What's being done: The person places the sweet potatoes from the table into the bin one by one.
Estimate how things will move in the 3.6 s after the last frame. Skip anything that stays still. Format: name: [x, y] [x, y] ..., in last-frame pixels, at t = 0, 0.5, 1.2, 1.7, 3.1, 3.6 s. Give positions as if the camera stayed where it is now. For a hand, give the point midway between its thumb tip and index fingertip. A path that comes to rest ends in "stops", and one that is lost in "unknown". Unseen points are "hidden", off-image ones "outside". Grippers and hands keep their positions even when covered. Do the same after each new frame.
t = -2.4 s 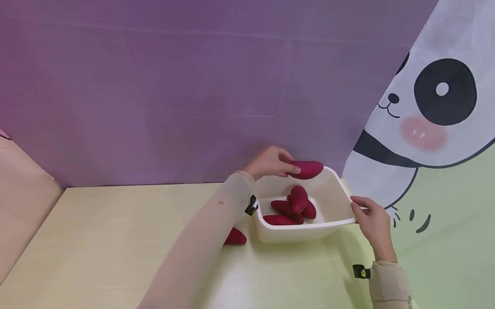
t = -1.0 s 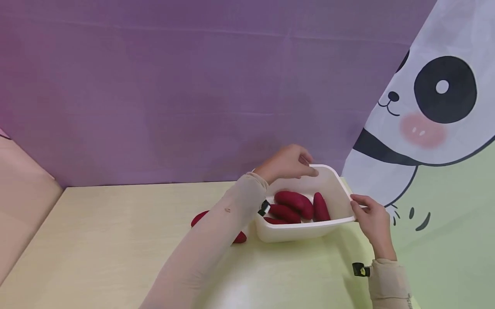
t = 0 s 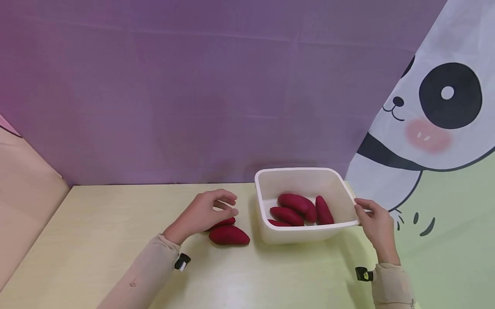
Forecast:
plump red sweet potato: [229, 236] [229, 236] [231, 238] [231, 239] [230, 200] [267, 178]
left hand: [231, 205] [217, 225] [217, 235] [216, 236] [213, 198] [249, 176]

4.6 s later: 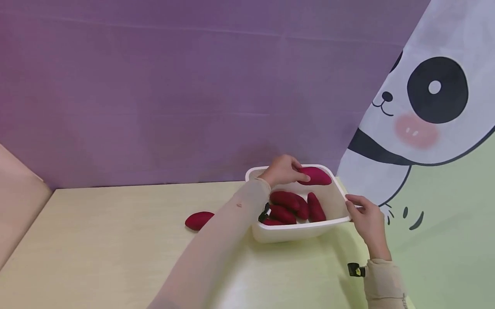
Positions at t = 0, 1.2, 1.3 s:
plump red sweet potato: [313, 176] [301, 188] [301, 188]
left hand: [298, 174] [292, 171] [284, 171]

